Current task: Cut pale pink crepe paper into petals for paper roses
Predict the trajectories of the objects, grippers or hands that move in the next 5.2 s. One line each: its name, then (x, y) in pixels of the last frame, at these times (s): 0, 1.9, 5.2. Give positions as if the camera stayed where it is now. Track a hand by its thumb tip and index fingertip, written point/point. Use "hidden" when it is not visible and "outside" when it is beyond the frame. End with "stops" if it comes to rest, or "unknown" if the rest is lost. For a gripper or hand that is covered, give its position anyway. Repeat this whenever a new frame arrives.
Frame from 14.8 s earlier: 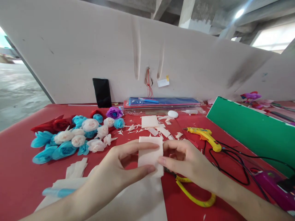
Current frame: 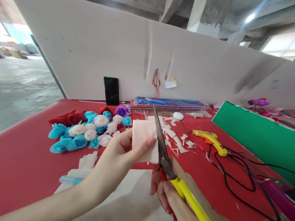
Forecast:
folded pale pink crepe paper: (145, 140) (138, 132) (137, 122)
left hand: (159, 137)/(163, 142) (147, 133)/(148, 149) (140, 128)/(136, 141)
right hand: (159, 178)/(152, 169) (156, 176)/(153, 177) unknown

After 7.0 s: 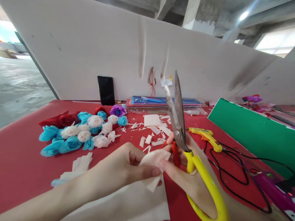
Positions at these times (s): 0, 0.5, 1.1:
folded pale pink crepe paper: (153, 166) (136, 134) (133, 136)
scissors with yellow and red handles: (185, 153) (171, 169) (168, 170)
left hand: (162, 169)/(152, 192) (146, 135)/(146, 151) (146, 136)/(147, 150)
right hand: (158, 160)/(165, 144) (154, 166)/(145, 164) (153, 177)/(154, 172)

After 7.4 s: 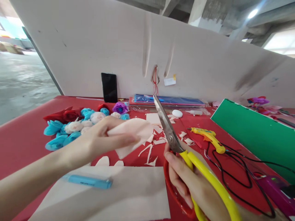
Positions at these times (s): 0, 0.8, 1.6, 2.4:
folded pale pink crepe paper: (130, 135) (152, 166) (134, 140) (135, 143)
scissors with yellow and red handles: (180, 153) (184, 151) (172, 171) (173, 178)
left hand: (140, 137)/(125, 146) (161, 174)/(154, 181) (154, 142)/(151, 159) (158, 140)/(163, 167)
right hand: (162, 149)/(166, 167) (166, 152)/(167, 161) (157, 173)/(155, 176) (157, 183)/(149, 173)

